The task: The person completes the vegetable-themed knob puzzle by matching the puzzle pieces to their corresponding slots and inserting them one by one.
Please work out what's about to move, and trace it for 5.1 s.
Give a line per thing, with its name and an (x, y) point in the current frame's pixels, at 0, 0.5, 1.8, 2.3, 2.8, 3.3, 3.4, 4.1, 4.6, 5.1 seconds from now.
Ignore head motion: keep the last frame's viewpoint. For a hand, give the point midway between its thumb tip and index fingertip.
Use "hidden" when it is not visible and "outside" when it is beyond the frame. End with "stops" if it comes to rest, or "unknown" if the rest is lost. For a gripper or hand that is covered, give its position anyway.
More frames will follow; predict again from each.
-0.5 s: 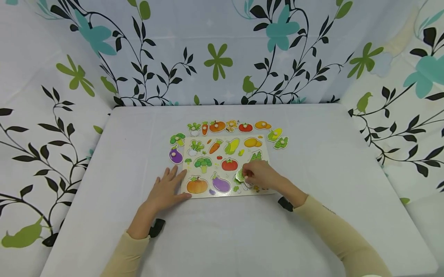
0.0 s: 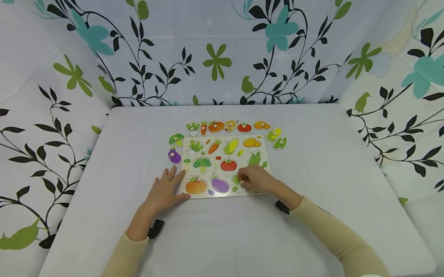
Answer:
green pea pod puzzle piece: (280, 143) (279, 142) (254, 158) stops
yellow corn puzzle piece: (273, 135) (273, 135) (273, 135) (271, 135) (236, 144) (228, 148) stops
golden potato puzzle piece: (262, 125) (262, 125) (262, 125) (262, 125) (262, 125) (262, 125) (262, 125) (260, 125) (252, 133) (249, 142)
right hand: (237, 184) (273, 143) (252, 154) (270, 134) (235, 142) (226, 146) (226, 146) (259, 125) (251, 132) (247, 142)

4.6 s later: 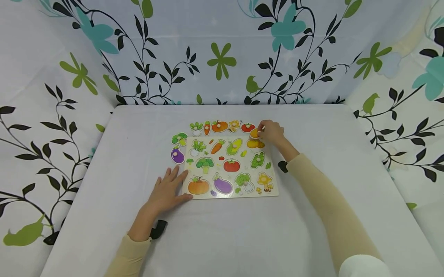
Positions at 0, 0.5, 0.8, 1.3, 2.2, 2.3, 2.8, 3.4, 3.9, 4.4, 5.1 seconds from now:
golden potato puzzle piece: (256, 134) (253, 143) stops
red tomato puzzle piece: (248, 128) (248, 128) (248, 128) (248, 128) (243, 140) (237, 151) (230, 166) stops
purple eggplant puzzle piece: (178, 155) (178, 155) (178, 155) (178, 155) (178, 155) (178, 155) (178, 155) (178, 155) (178, 155) (178, 156) (205, 175)
right hand: (255, 132) (251, 143) (251, 144) (245, 128) (239, 139) (234, 150) (226, 165) (232, 166) (265, 164) (267, 166) unknown

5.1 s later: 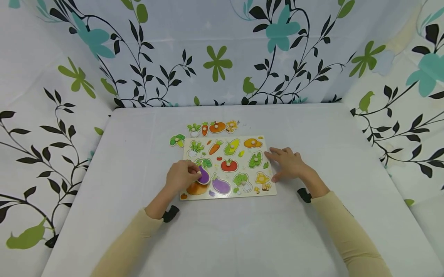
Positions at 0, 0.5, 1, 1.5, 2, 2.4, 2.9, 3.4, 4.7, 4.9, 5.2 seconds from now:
purple eggplant puzzle piece: (203, 175) (221, 187) stops
green broccoli puzzle piece: (178, 141) (178, 141) (178, 141) (178, 141) (178, 139) (197, 159) (204, 165) stops
white radish puzzle piece: (194, 130) (194, 130) (194, 130) (194, 130) (194, 130) (194, 130) (194, 130) (194, 130) (194, 138) (195, 147) (197, 149)
left hand: (196, 174) (214, 185) (211, 177) (173, 138) (172, 139) (192, 159) (199, 166) (188, 136) (188, 140) (188, 147) (190, 150)

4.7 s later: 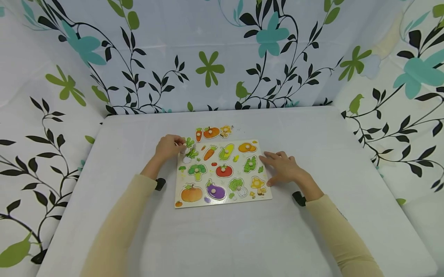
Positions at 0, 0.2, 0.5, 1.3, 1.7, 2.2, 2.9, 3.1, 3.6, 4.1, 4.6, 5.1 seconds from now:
white radish puzzle piece: (188, 144) (189, 153) (190, 155) stops
orange carrot puzzle piece: (199, 135) (199, 135) (199, 135) (199, 135) (199, 135) (199, 136) (206, 145) (209, 150) (210, 154) stops
left hand: (182, 146) (182, 153) (184, 155) (191, 136) (196, 131) (196, 135) (204, 145) (206, 150) (206, 154) (207, 137) (209, 130) (208, 133)

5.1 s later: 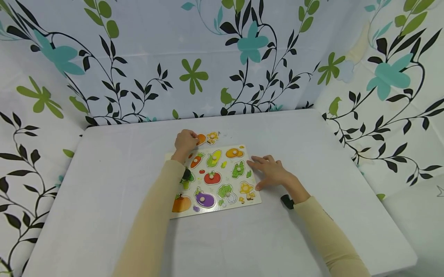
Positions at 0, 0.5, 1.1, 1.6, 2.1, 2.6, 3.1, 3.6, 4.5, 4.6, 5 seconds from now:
orange pumpkin puzzle piece: (200, 139) (193, 148) (183, 189) (181, 203) stops
yellow mushroom puzzle piece: (213, 138) (213, 138) (213, 138) (213, 138) (213, 138) (213, 138) (214, 137) (214, 137) (235, 176) (238, 181) (247, 191)
left hand: (195, 139) (188, 148) (179, 189) (176, 204) (181, 189) (203, 135) (209, 135) (209, 137) (230, 174) (234, 178) (243, 189)

